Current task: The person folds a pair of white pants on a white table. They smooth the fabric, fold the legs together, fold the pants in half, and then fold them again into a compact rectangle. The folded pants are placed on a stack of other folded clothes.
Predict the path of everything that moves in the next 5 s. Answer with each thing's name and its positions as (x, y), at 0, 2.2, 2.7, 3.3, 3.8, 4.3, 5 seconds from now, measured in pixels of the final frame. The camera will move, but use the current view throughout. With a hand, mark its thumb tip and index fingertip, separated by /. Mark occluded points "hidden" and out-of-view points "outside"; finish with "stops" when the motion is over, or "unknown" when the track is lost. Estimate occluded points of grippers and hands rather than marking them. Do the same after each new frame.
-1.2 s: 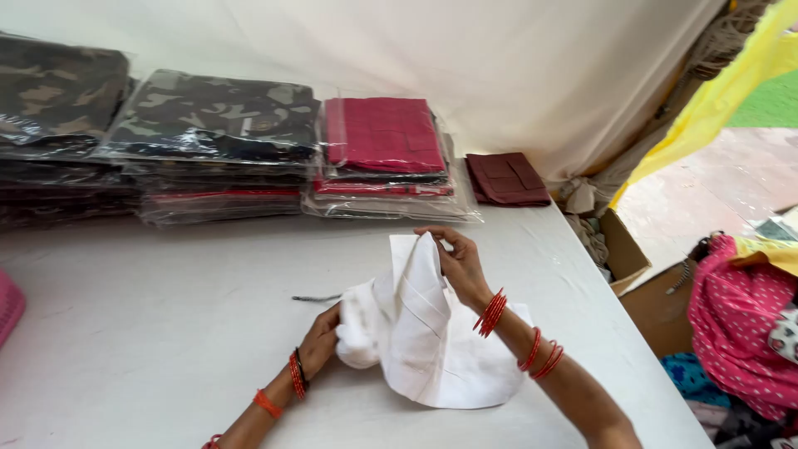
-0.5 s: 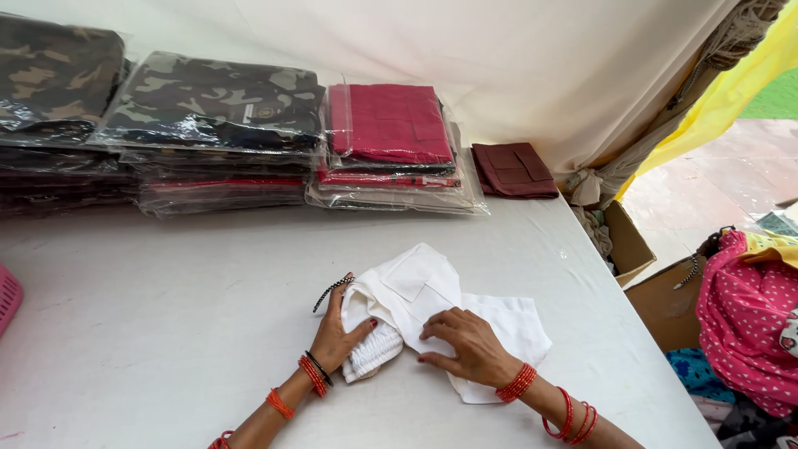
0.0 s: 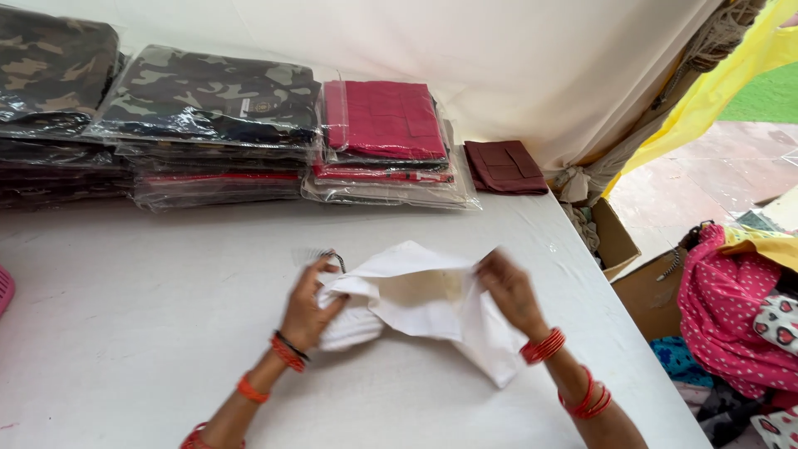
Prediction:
white drawstring pants: (418, 299) (200, 316) (186, 222) (297, 311) (299, 307) (293, 304) (319, 227)
right hand: (483, 274)/(481, 270) (420, 258)/(430, 244) (460, 119)/(452, 129) (507, 240)/(493, 241) (518, 262)/(511, 254) (491, 296)/(486, 278) (532, 188)/(531, 187)

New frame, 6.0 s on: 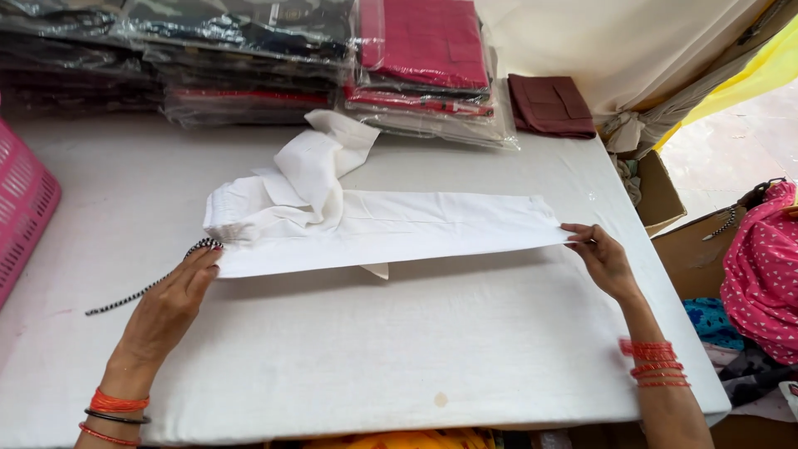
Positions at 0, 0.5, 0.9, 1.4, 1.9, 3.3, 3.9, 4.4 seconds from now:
white drawstring pants: (349, 228) (345, 262) (346, 270) (354, 265) (354, 265) (354, 265) (354, 265) (342, 280)
left hand: (205, 281)/(211, 270) (206, 344)/(213, 328) (195, 352)/(212, 335) (330, 275)/(341, 266) (378, 314)/(382, 275) (388, 279)/(386, 261) (352, 303)/(346, 274) (267, 239)/(255, 223)
right hand: (575, 243)/(573, 242) (579, 278)/(572, 268) (582, 294)/(566, 284) (439, 260)/(429, 238) (525, 227)/(529, 203) (455, 259)/(464, 217) (563, 253)/(570, 222) (341, 159)/(337, 115)

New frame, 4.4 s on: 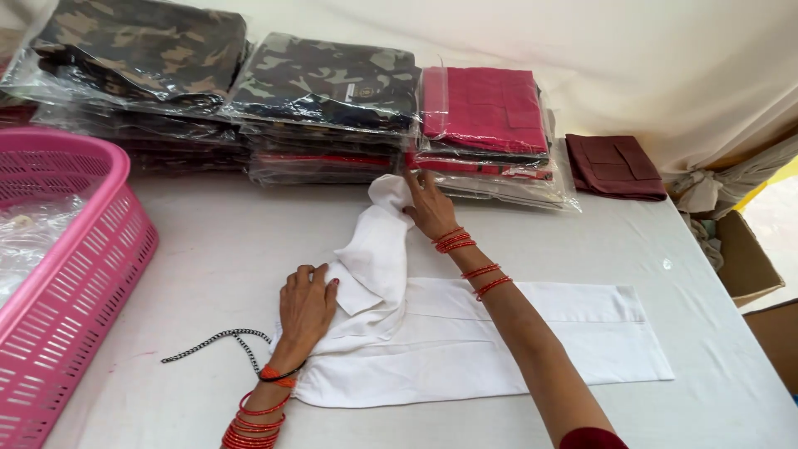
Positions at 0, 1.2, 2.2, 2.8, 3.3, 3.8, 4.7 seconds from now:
white drawstring pants: (405, 327) (407, 349) (409, 341) (403, 338) (410, 339) (416, 333) (415, 332)
left hand: (335, 282)/(325, 265) (321, 277)/(307, 277) (331, 263)/(330, 258) (336, 280)/(328, 279) (422, 303)/(415, 295) (426, 305)/(427, 282) (413, 269)/(415, 264)
right hand: (405, 208)/(405, 168) (435, 285)/(433, 273) (420, 277)/(426, 276) (419, 279)/(425, 276) (432, 282)/(429, 262) (603, 285)/(626, 262) (621, 270)/(633, 273)

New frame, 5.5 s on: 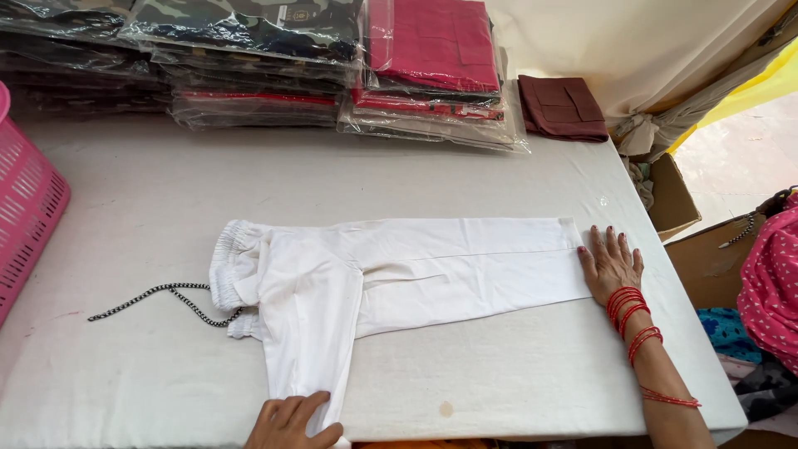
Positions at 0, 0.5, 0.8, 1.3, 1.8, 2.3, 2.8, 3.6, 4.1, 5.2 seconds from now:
white drawstring pants: (362, 281) (376, 275) (384, 275) (369, 270) (370, 273) (375, 272) (375, 272) (404, 253) (369, 265) (359, 278)
left hand: (333, 436)/(341, 421) (350, 176)/(348, 175) (378, 228)/(370, 191) (259, 343)/(269, 324) (277, 355)/(272, 349) (380, 363)/(383, 305) (253, 325)/(268, 298) (297, 190)/(308, 166) (220, 284)/(239, 265) (281, 369)/(287, 353)
right hand: (579, 250)/(592, 227) (581, 257)/(587, 236) (583, 256)/(590, 237) (588, 250)/(611, 247) (584, 253)/(601, 261) (433, 317)/(427, 267) (432, 337)/(421, 276) (375, 440)/(343, 373) (392, 351)/(416, 335) (561, 281)/(588, 284)

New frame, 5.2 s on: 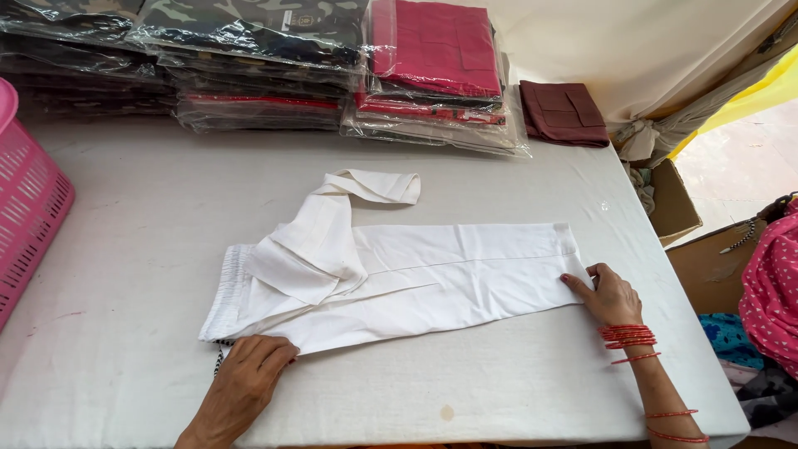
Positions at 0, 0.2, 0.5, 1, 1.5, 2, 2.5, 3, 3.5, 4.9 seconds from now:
white drawstring pants: (364, 277) (365, 282) (364, 285) (365, 290) (365, 299) (368, 289) (361, 292) (364, 295) (363, 297) (357, 296)
left hand: (287, 366)/(292, 351) (286, 374)/(295, 361) (314, 375)/(307, 365) (389, 356)/(392, 351) (391, 374)/(398, 370) (406, 361)/(400, 355) (409, 365)/(410, 354) (403, 369)/(413, 353) (340, 374)/(342, 349) (248, 411)/(266, 388)
right hand: (563, 280)/(590, 283) (572, 277)/(590, 286) (561, 271)/(580, 255) (367, 241)/(369, 234) (360, 240)/(366, 238) (367, 240)/(364, 231) (378, 316)/(359, 281) (337, 244)/(338, 198) (361, 250)/(360, 221) (342, 296)/(345, 225)

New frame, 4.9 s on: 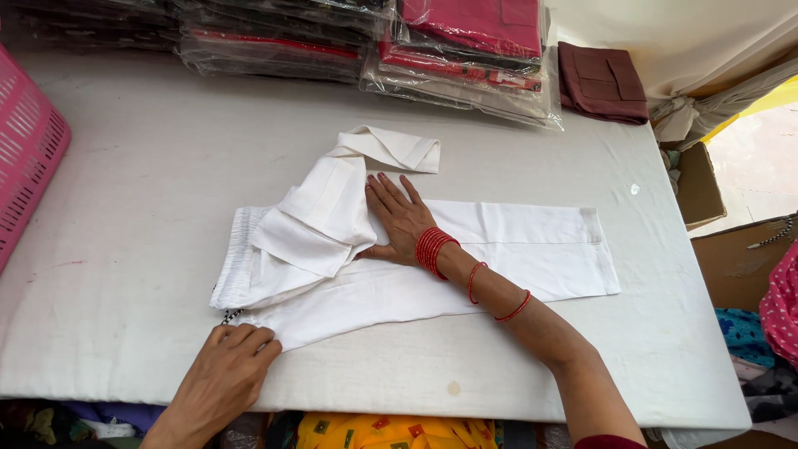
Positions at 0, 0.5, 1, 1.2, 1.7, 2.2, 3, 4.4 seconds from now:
white drawstring pants: (377, 264) (414, 236) (414, 236) (414, 236) (414, 236) (414, 236) (414, 236) (386, 257)
left hand: (259, 366)/(278, 345) (437, 291)/(432, 240) (423, 322)/(413, 252) (431, 312)/(417, 247) (446, 251)/(441, 210) (414, 220)/(411, 186) (447, 326)/(460, 288) (305, 203)/(293, 185)
right hand: (358, 261)/(366, 189) (410, 287)/(410, 239) (595, 243)/(619, 213) (593, 236)/(625, 210) (490, 232)/(491, 197) (565, 198)/(602, 175) (588, 231)/(609, 203) (521, 120)/(510, 120)

